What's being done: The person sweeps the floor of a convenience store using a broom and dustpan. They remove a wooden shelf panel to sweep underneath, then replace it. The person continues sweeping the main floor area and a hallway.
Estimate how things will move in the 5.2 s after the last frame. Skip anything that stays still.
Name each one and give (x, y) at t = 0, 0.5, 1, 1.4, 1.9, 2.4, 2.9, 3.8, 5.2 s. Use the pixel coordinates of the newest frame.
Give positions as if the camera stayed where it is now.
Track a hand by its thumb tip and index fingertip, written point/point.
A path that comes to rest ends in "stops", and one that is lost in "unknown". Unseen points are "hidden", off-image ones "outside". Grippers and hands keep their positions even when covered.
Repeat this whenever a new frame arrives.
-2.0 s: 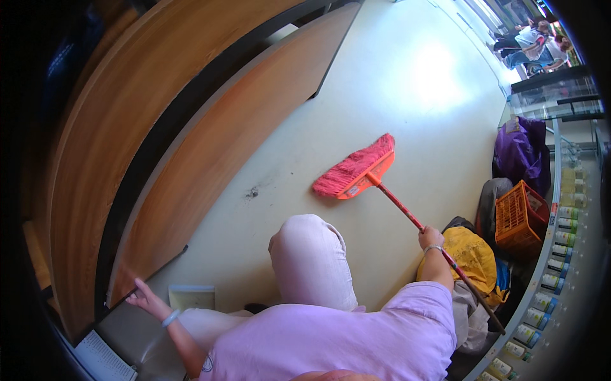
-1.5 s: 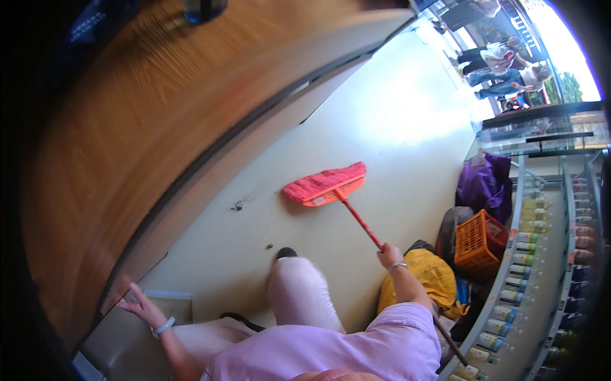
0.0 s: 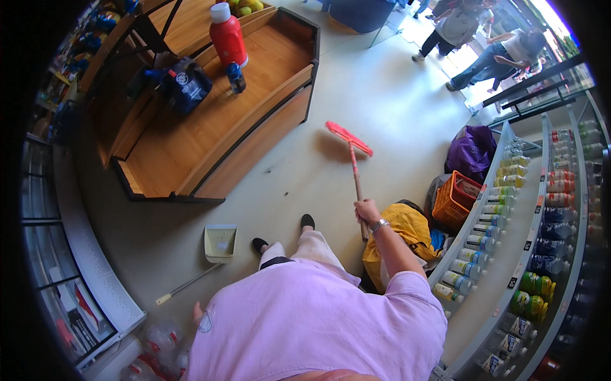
red broom: (353, 160) (336, 160) (299, 184) (296, 178) (307, 160) (323, 167) (319, 169) (318, 178) (329, 208)
pale yellow long-handled dustpan: (220, 248) (220, 248) (221, 245) (234, 237) (248, 218) (243, 206) (246, 205) (244, 206) (245, 211)
left hand: (194, 297)/(195, 304) (172, 282)/(173, 290) (173, 276)/(175, 275) (183, 278)/(185, 277) (192, 244)/(195, 244) (197, 214)/(199, 216) (199, 214)/(198, 216) (204, 236)/(189, 232) (198, 227)/(198, 229)
right hand: (354, 203)/(356, 207) (320, 201)/(325, 203) (320, 237)/(321, 236) (318, 218)/(318, 216) (317, 196)/(317, 197) (329, 199)/(328, 198) (320, 216)/(321, 214) (336, 212)/(338, 211) (351, 256)/(351, 254)

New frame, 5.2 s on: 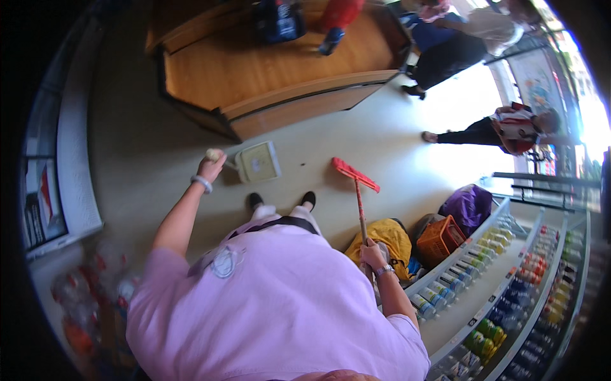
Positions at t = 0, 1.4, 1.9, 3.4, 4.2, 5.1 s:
red broom: (359, 195) (399, 166) (314, 160) (258, 198) (212, 192) (153, 176)
pale yellow long-handled dustpan: (255, 163) (261, 158) (253, 160) (195, 201) (129, 226) (71, 181)
left hand: (224, 156)/(223, 158) (212, 158)/(209, 160) (219, 148)/(217, 152) (169, 219)/(175, 220) (138, 294)/(131, 294) (63, 238)/(66, 237)
right hand: (360, 246)/(361, 244) (382, 184)/(382, 188) (333, 220)/(333, 217) (311, 223)/(316, 230) (222, 204)/(223, 203) (153, 189)/(151, 192)

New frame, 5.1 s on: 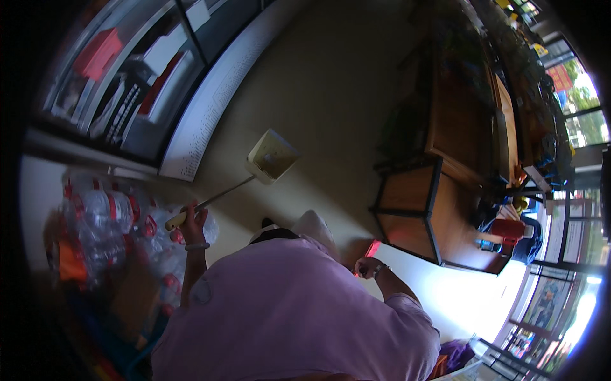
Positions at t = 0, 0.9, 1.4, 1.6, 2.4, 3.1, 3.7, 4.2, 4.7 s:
red broom: (368, 255) (367, 164) (363, 117) (366, 95) (377, 44) (377, 32) (379, 19) (400, 2) outside
pale yellow long-handled dustpan: (269, 160) (295, 51) (323, 23) (343, 22) (371, 22) (367, 10) outside outside outside
left hand: (189, 205)/(191, 204) (223, 59)/(220, 62) (273, 7)/(271, 9) outside (364, 4)/(362, 6) outside outside outside outside
right hand: (356, 261)/(357, 266) (360, 141)/(363, 141) (348, 112)/(349, 115) (347, 92)/(347, 93) (353, 35)/(354, 38) (355, 26)/(355, 30) (378, 20)/(377, 19) (405, 3)/(406, 3) outside

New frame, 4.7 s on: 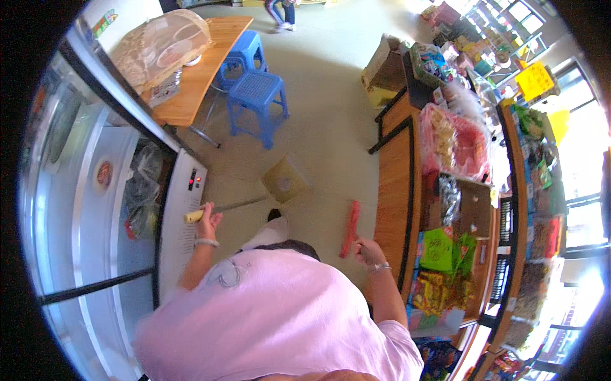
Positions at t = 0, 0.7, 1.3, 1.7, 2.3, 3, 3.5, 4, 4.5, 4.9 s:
red broom: (352, 235) (370, 85) (362, 42) (363, 21) (353, 7) (317, 1) outside outside outside outside
pale yellow long-handled dustpan: (284, 182) (330, 91) (330, 54) (323, 33) (313, 8) outside outside outside (191, 3) (175, 6)
left hand: (207, 205)/(208, 206) (264, 97)/(263, 102) (283, 60)/(282, 66) (288, 33)/(286, 38) (290, 16)/(289, 20) (250, 6)/(250, 9) (234, 0)/(235, 3) (211, 6)/(211, 9) (183, 9)/(183, 13) (170, 6)/(169, 13)
right hand: (357, 242)/(359, 246) (384, 119)/(382, 119) (381, 71)/(379, 70) (379, 41)/(378, 40) (364, 19)/(364, 19) (323, 3)/(324, 4) outside outside outside outside

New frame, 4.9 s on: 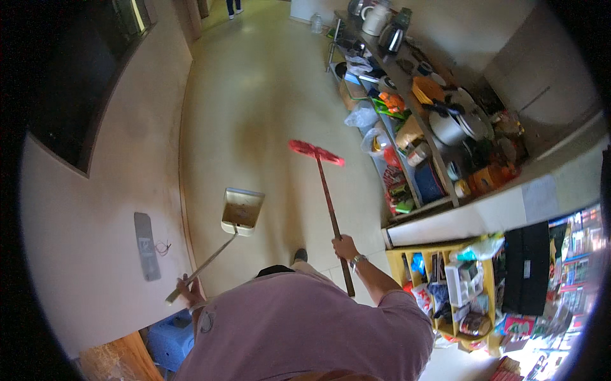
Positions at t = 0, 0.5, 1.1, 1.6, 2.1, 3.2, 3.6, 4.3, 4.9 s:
red broom: (323, 177) (294, 123) (309, 73) (326, 83) (349, 129) (371, 157) (330, 115) (352, 113) (340, 95)
pale yellow long-handled dustpan: (242, 214) (231, 154) (251, 93) (268, 91) (290, 99) (309, 106) (309, 106) (302, 91) (288, 62)
left hand: (176, 280)/(178, 278) (171, 199)/(172, 202) (188, 121)/(187, 127) (199, 94)/(197, 99) (227, 75)/(226, 78) (294, 86)/(291, 88) (303, 87)/(299, 90) (272, 79)/(271, 83) (222, 83)/(222, 86)
right hand: (331, 240)/(334, 244) (320, 176)/(325, 184) (319, 107)/(322, 111) (331, 117)/(333, 118) (334, 177)/(338, 179) (347, 182)/(346, 185) (315, 149)/(313, 151) (350, 134)/(350, 138) (340, 96)/(341, 98)

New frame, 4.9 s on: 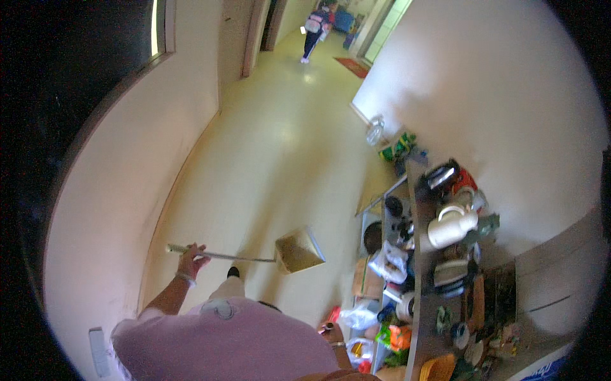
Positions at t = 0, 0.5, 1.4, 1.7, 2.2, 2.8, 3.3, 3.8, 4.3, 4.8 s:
red broom: (331, 319) (320, 233) (307, 132) (305, 124) (312, 102) (313, 77) (324, 73) (330, 62) (342, 57) (354, 56)
pale yellow long-handled dustpan: (295, 252) (264, 158) (259, 80) (267, 61) (290, 46) (293, 39) (309, 38) (320, 36) (325, 32) (332, 31)
left hand: (194, 245)/(195, 245) (193, 170)/(193, 173) (215, 89)/(212, 92) (228, 61)/(227, 64) (252, 42)/(251, 45) (266, 34)/(264, 37) (285, 30)/(284, 32) (297, 27)/(294, 30) (307, 24)/(305, 26) (312, 20)/(312, 22)
right hand: (330, 321)/(329, 325) (322, 243)/(321, 245) (307, 140)/(306, 138) (310, 124)/(309, 122) (315, 104)/(313, 101) (315, 78)/(313, 76) (323, 74)/(320, 73) (332, 62)/(331, 61) (336, 58)/(335, 57) (349, 56)/(348, 56)

